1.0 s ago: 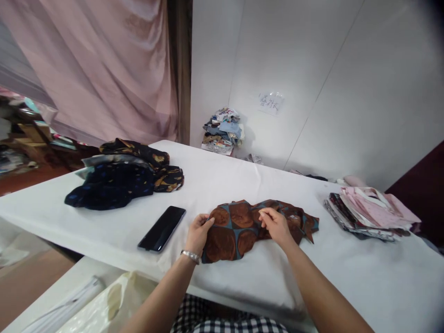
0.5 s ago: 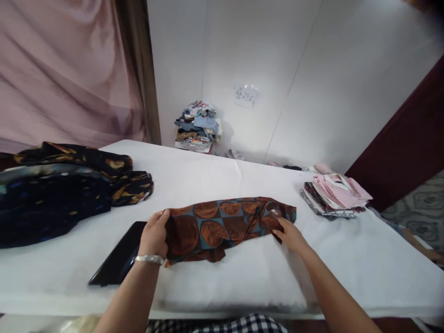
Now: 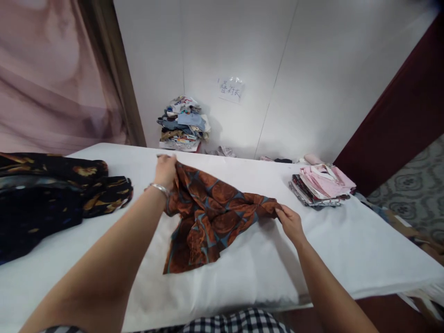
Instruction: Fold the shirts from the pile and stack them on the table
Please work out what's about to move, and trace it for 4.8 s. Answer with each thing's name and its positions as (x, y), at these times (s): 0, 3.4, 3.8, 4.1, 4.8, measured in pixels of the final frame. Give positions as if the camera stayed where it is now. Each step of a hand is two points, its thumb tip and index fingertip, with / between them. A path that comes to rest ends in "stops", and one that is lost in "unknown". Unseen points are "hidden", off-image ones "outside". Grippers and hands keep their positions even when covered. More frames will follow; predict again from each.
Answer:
brown and teal patterned shirt: (210, 215) (248, 206) (240, 206) (237, 203) (230, 208)
right hand: (276, 209)/(271, 205) (282, 217)/(280, 209) (273, 236)/(271, 220) (233, 273)/(228, 243) (266, 218)/(261, 217)

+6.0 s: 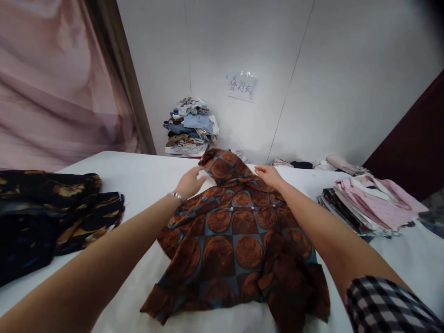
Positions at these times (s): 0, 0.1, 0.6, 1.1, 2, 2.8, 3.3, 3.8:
brown and teal patterned shirt: (232, 239) (236, 239) (236, 236) (239, 237) (259, 264) (254, 243) (250, 260) (245, 257)
left hand: (205, 175)/(202, 167) (197, 201)/(197, 196) (172, 177)/(170, 178) (195, 288)/(201, 265) outside (197, 263)/(187, 262) (172, 267)/(173, 268) outside/(198, 321)
right hand: (255, 170)/(253, 167) (276, 185)/(273, 184) (296, 211)/(297, 205) (310, 278)/(300, 248) (377, 328)/(380, 326) (335, 269)/(330, 266) (342, 272)/(340, 267) (360, 275)/(361, 266)

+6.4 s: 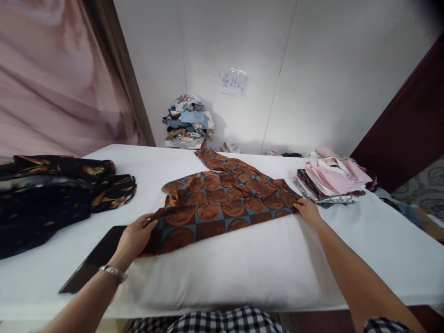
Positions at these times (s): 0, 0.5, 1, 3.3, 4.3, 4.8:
brown and teal patterned shirt: (222, 203) (218, 202) (218, 200) (223, 204) (226, 214) (224, 218)
right hand: (294, 204)/(294, 207) (291, 204)/(290, 204) (271, 197)/(264, 191) (295, 202)/(294, 198) (300, 232)/(288, 224) (247, 222)/(242, 209)

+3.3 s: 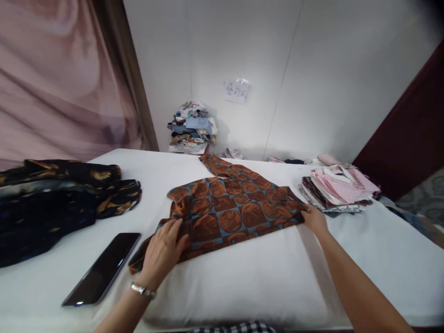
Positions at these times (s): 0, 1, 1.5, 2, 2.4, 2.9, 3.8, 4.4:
brown and teal patterned shirt: (229, 211) (232, 221) (230, 225) (226, 224) (226, 221) (229, 225) (227, 232) (230, 229)
left hand: (185, 234)/(183, 221) (186, 268)/(198, 248) (182, 200)/(181, 200) (193, 199)/(190, 191) (197, 208)/(193, 198) (198, 207)/(193, 197) (194, 192)/(193, 191) (192, 209)/(197, 210)
right hand: (301, 210)/(300, 205) (307, 241)/(294, 232) (253, 230)/(248, 216) (248, 185)/(246, 183) (234, 172)/(238, 171) (237, 161)/(236, 162) (244, 187)/(246, 190) (300, 166)/(296, 162)

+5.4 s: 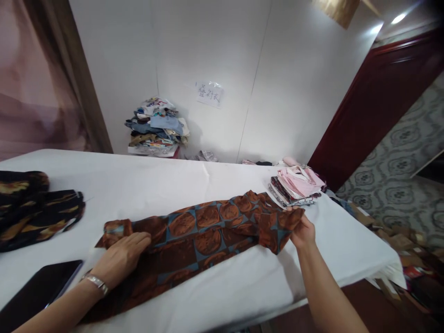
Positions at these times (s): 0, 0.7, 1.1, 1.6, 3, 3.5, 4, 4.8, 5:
brown and teal patterned shirt: (201, 240) (187, 236) (185, 238) (200, 242) (195, 242) (192, 243) (192, 244) (227, 229) (230, 231)
left hand: (136, 244)/(151, 242) (210, 208)/(219, 212) (208, 218)/(212, 222) unknown
right hand: (300, 211)/(297, 208) (228, 185)/(225, 179) (249, 204)/(242, 197) (247, 208)/(243, 202) (245, 210)/(242, 204) (241, 208)/(240, 200) (222, 221)/(224, 206) (183, 240)/(186, 221) (180, 249)/(182, 231)

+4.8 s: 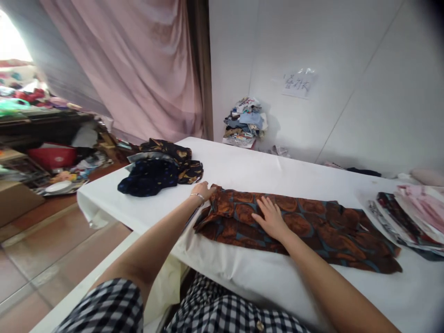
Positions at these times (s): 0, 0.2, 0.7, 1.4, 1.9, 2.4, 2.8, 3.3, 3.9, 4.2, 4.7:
brown and teal patterned shirt: (295, 225) (297, 228) (305, 229) (312, 227) (318, 228) (279, 227) (277, 228) (276, 227) (275, 230) (273, 229) (266, 225)
left hand: (215, 188)/(209, 188) (226, 196)/(218, 192) (230, 202)/(224, 197) (278, 185)/(271, 183) (266, 206)/(264, 206) (238, 210)/(239, 208) (239, 209)/(238, 207) (241, 205)/(239, 206) (240, 208)/(238, 206) (241, 207)/(238, 205) (231, 200)/(232, 200)
right hand: (254, 214)/(257, 202) (250, 220)/(252, 208) (251, 220)/(251, 208) (308, 194)/(304, 191) (268, 205)/(266, 193) (280, 208)/(281, 197) (264, 193)/(265, 184) (271, 191)/(267, 192) (256, 205)/(259, 197) (256, 209)/(261, 199) (246, 212)/(247, 202)

